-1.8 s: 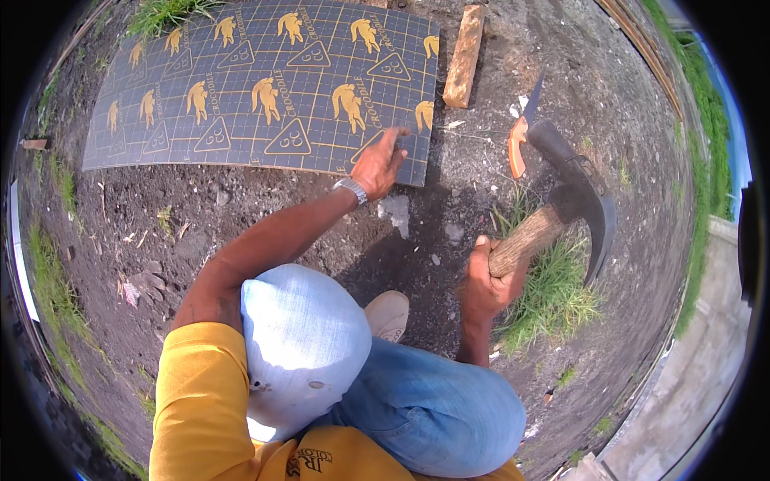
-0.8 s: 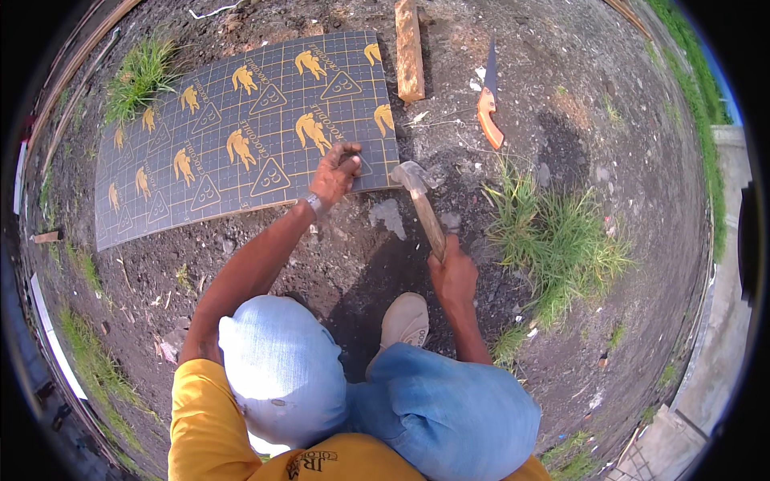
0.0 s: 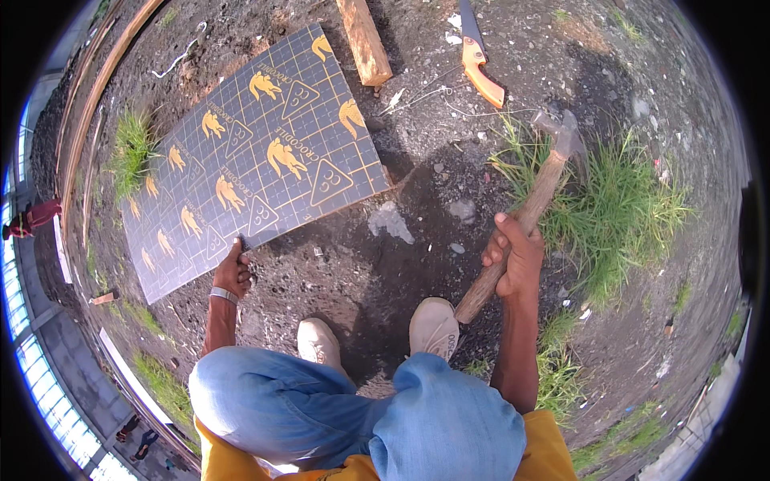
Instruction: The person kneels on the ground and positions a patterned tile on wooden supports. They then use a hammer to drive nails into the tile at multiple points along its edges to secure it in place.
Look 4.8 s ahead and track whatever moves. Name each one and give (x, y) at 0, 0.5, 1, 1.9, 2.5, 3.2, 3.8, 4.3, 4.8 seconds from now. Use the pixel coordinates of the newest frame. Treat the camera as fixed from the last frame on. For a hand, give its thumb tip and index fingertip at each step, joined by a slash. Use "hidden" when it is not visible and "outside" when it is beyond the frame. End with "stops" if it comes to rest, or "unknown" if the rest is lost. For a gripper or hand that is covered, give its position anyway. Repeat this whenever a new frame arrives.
claw hammer with wooden handle: (538, 198) (504, 214) (468, 216) (420, 227) (473, 215) (432, 177) (429, 174) (432, 169) (435, 170)
dark grid-patterned board with yellow crocodile logos: (229, 166) (229, 166) (223, 169) (215, 170) (211, 189) (220, 172) (223, 173) (212, 178) (213, 176)
long wooden support batten: hidden hidden hidden hidden (264, 238) (239, 245) (235, 246) (233, 246) (225, 247)
left hand: (232, 237)/(242, 261) (237, 239)/(255, 255) (238, 239)/(254, 255) (241, 235)/(257, 251) (236, 254)/(250, 263) (189, 257)/(202, 261) (185, 259)/(196, 265) stops
right hand: (489, 220)/(497, 223) (461, 235)/(472, 238) (442, 257)/(453, 254) (412, 266)/(423, 264) (462, 263)/(472, 259) (453, 235)/(460, 208) (455, 236)/(469, 202) (460, 229)/(468, 204) (463, 227)/(474, 208)

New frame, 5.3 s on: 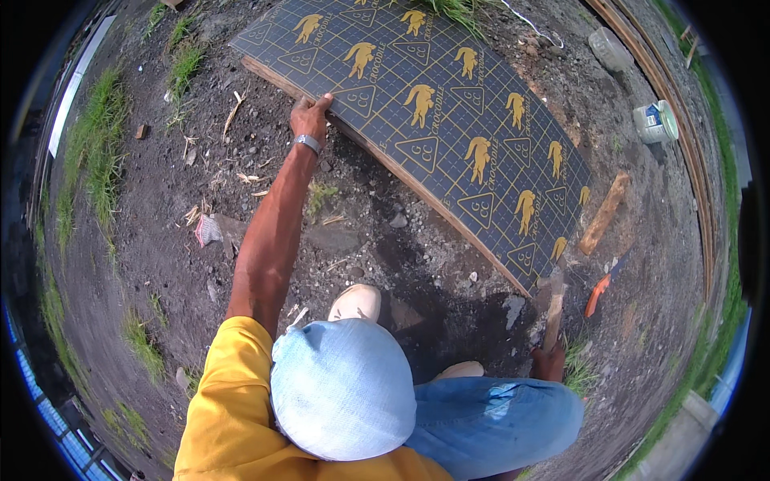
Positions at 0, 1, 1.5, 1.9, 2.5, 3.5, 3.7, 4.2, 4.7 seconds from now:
claw hammer with wooden handle: (553, 315) (557, 313) (561, 312) (559, 313) (551, 309) (538, 311) stops
long wooden support batten: (375, 153) (391, 164) (394, 159) (390, 160) (409, 186) hidden hidden hidden hidden
left hand: (329, 95)/(324, 97) (332, 100)/(326, 111) (337, 101)/(325, 107) (335, 100)/(321, 112) (350, 146)/(347, 157) (476, 234)/(484, 233) (474, 231)/(481, 230) (486, 228)/(489, 226) (506, 241)/(497, 239)
right hand: (536, 350)/(542, 344) (539, 347)/(547, 340) (548, 344)/(555, 339) (547, 348)/(554, 346) (533, 349)/(541, 346) (520, 347)/(529, 341) stops

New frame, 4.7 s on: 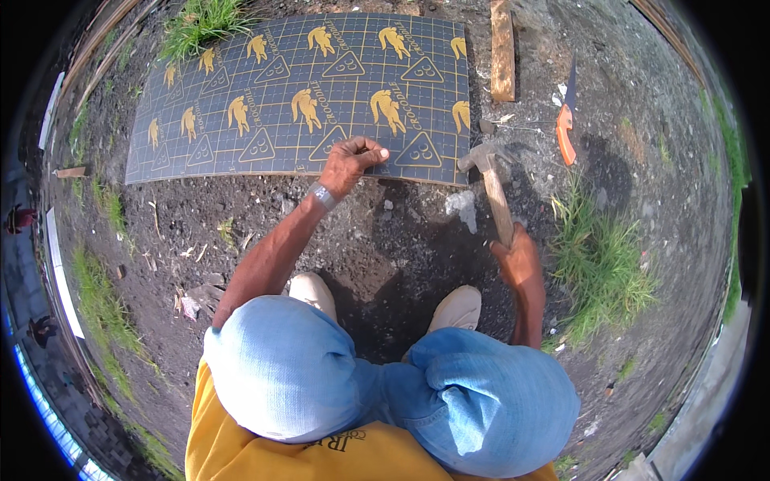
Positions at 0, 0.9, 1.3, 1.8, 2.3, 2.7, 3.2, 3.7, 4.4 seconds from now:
claw hammer with wooden handle: (496, 192) (478, 194) (449, 190) (439, 192) (434, 190) (494, 170) (548, 155) (503, 144) (666, 174)
left hand: (386, 153)/(378, 157) (396, 166)/(393, 160) (396, 165)/(393, 159) (396, 164)/(392, 159) (396, 164)/(393, 159) (385, 152)/(378, 129) (365, 137)/(362, 123) (366, 138)/(364, 125) (365, 138)/(367, 129)
right hand: (495, 244)/(507, 228) (468, 245)/(482, 243) (450, 240)/(464, 233) (448, 236)/(462, 230) (446, 235)/(460, 226) (464, 218)/(483, 216) (482, 201)/(500, 197) (465, 205)/(479, 205) (550, 164)/(561, 170)

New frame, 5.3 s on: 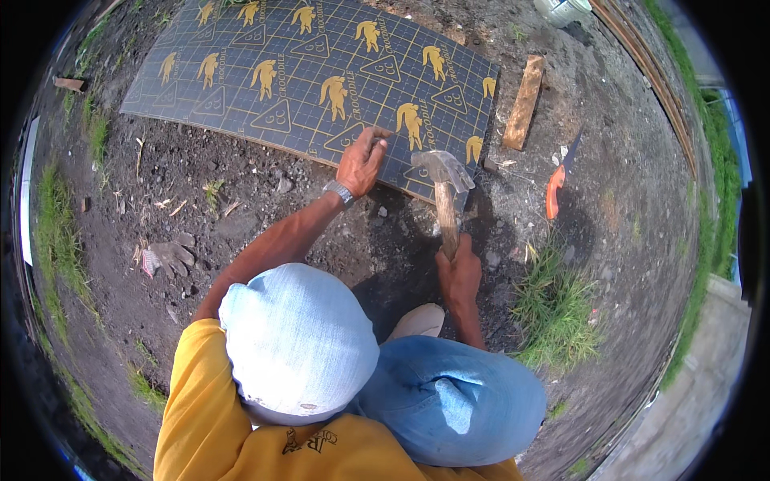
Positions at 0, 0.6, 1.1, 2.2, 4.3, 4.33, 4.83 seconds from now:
claw hammer with wooden handle: (445, 204) (500, 200) (434, 212) (456, 224) (433, 172) (431, 166) (387, 173)
long wooden support batten: hidden hidden (309, 160) (311, 153) (290, 150) stops
left hand: (385, 140)/(386, 134) (344, 133)/(352, 139) (313, 158)/(323, 164) (345, 142)/(348, 137) (346, 149)/(346, 144) stops
right hand: (438, 249)/(452, 244) (464, 240)/(477, 241) (429, 256)/(443, 244) (429, 265)/(439, 258) (422, 246)/(436, 242) (422, 238)/(437, 233) (393, 227)/(412, 205)

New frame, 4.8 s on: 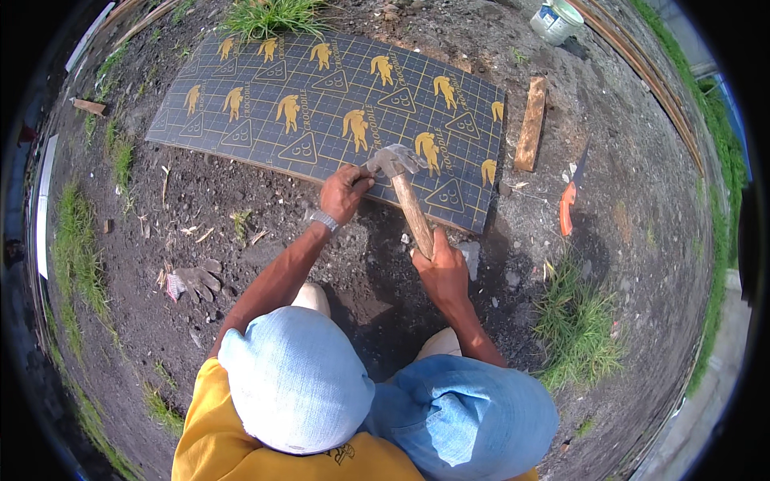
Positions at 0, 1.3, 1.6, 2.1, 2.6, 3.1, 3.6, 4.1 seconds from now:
claw hammer with wooden handle: (408, 201) (595, 193) (419, 197) (441, 194) (644, 198) (676, 192) (467, 151) (406, 188)
left hand: (371, 183)/(370, 176) (325, 171)/(323, 159) stops
right hand: (416, 251)/(433, 230) (476, 213)/(494, 209) (421, 242)/(435, 234) (441, 225)/(454, 218) (510, 188)/(519, 195) (555, 170)/(570, 176) (440, 205)/(455, 197) (414, 239)/(428, 227)

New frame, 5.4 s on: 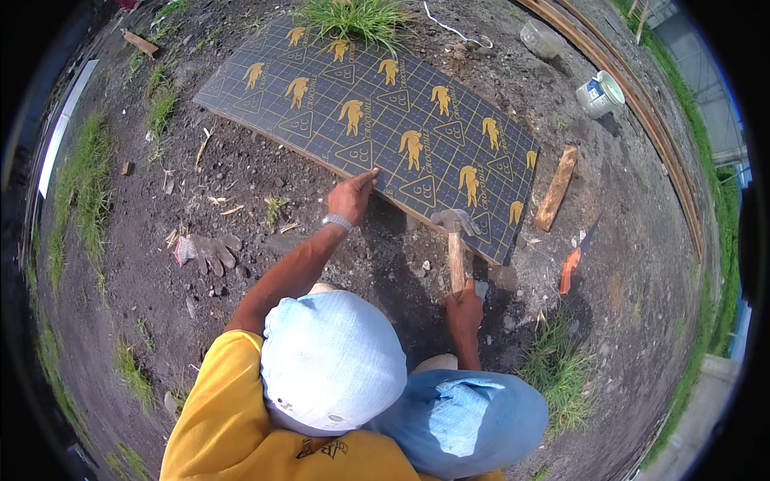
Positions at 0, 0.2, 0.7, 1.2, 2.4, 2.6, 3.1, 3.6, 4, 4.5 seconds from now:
claw hammer with wooden handle: (456, 250) (476, 259) (497, 245) (499, 235) (494, 234) (496, 227) (503, 234) (504, 230) hidden hidden
dark grid-patterned board with yellow crocodile logos: (407, 125) (407, 125) (407, 125) (397, 118) (397, 121) (395, 118) (396, 123) (407, 131) (383, 105) (356, 98)
long wooden support batten: (355, 182) (355, 182) (355, 182) (328, 166) (340, 176) (332, 172) (327, 174) (332, 179) hidden hidden
left hand: (376, 182)/(374, 173) (368, 180)/(369, 172) (276, 136)/(265, 140) (289, 131)/(280, 141) (274, 143)/(271, 155) (250, 153)/(248, 161) (248, 118)/(244, 134) (254, 120)/(246, 132) (260, 121)/(253, 133) (255, 117)/(245, 130)
right hand: (448, 297)/(463, 287) (461, 303)/(473, 296) (497, 292)/(506, 282) (510, 279)/(517, 269) (517, 257)/(514, 247) (523, 251)/(523, 242) (517, 275)/(527, 261) (517, 266)/(524, 261) (508, 254)/(515, 249) (492, 188)/(499, 179)

